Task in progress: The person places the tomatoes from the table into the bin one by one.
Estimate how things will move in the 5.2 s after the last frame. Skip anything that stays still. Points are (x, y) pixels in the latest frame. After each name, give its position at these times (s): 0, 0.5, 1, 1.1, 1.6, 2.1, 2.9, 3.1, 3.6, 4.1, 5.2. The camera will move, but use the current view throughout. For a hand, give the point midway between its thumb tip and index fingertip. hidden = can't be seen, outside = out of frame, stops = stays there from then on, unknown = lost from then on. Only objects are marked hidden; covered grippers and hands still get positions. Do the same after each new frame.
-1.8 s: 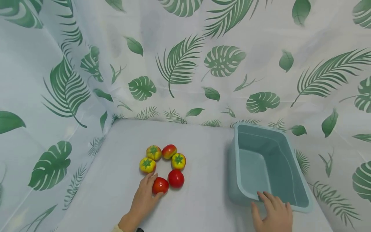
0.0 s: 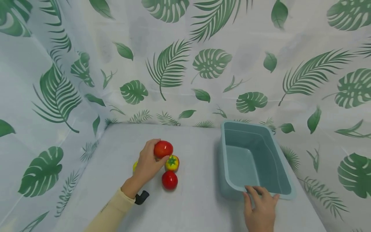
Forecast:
red and yellow tomato: (163, 150) (186, 145) (208, 145) (212, 146) (228, 147) (230, 157) (223, 178) stops
light blue plastic bin: (253, 160) (245, 158) stops
left hand: (171, 148) (194, 145) (216, 145) (220, 145) (236, 146) (238, 155) (234, 155) (223, 151) (187, 156) (175, 177) (178, 180)
right hand: (251, 189) (242, 189) stops

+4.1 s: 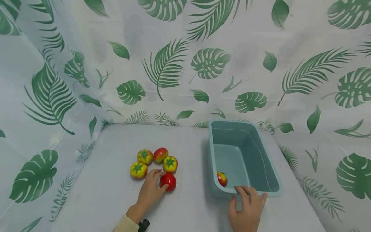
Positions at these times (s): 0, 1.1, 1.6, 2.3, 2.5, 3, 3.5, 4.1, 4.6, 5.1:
red and yellow tomato: (168, 182) (167, 183) (169, 172) (199, 155) (210, 154) (232, 153) (250, 158) (245, 158) (243, 154) (243, 154)
left hand: (173, 179) (176, 182) (178, 170) (207, 152) (217, 149) (233, 148) (246, 152) (243, 152) (236, 150) (216, 143)

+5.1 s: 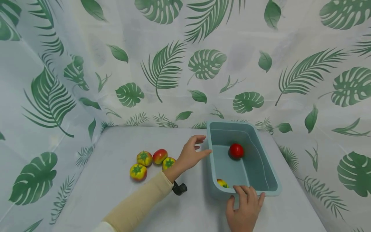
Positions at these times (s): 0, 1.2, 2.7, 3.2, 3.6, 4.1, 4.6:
red and yellow tomato: (169, 164) (171, 166) (178, 159) (192, 150) (205, 149) (222, 154) (239, 162)
left hand: (214, 143) (181, 167) (187, 159) (200, 149) (213, 146) (229, 150) (244, 161)

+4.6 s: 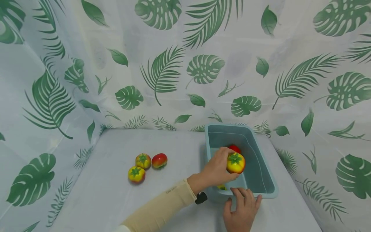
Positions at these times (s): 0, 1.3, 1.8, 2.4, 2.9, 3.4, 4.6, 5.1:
red and yellow tomato: (235, 163) (219, 162) stops
red and yellow tomato: (159, 161) (159, 161) (159, 161) (159, 161) (161, 160) (162, 160) (171, 159) (177, 155)
left hand: (242, 163) (240, 163) (229, 158) (194, 151) (179, 159) (170, 160) (179, 158) (184, 154)

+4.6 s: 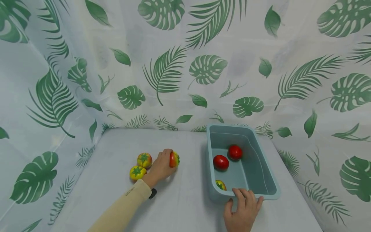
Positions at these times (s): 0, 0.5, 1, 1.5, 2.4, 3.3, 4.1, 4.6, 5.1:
red and yellow tomato: (173, 159) (178, 155) (181, 152) (193, 149) (228, 156) (238, 165) (233, 183) stops
left hand: (180, 158) (186, 155) (188, 150) (200, 148) (234, 156) (244, 164) (239, 163) (216, 151) (180, 147)

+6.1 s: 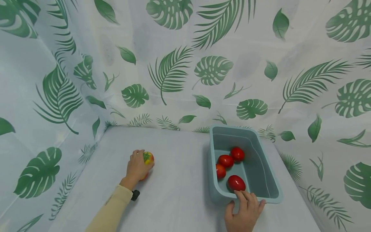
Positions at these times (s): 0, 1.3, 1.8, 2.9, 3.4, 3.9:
red and yellow tomato: (147, 159) (152, 151) (165, 144) (198, 146) (202, 145) (217, 150)
left hand: (155, 156) (158, 150) (171, 143) (204, 145) (208, 145) (223, 150)

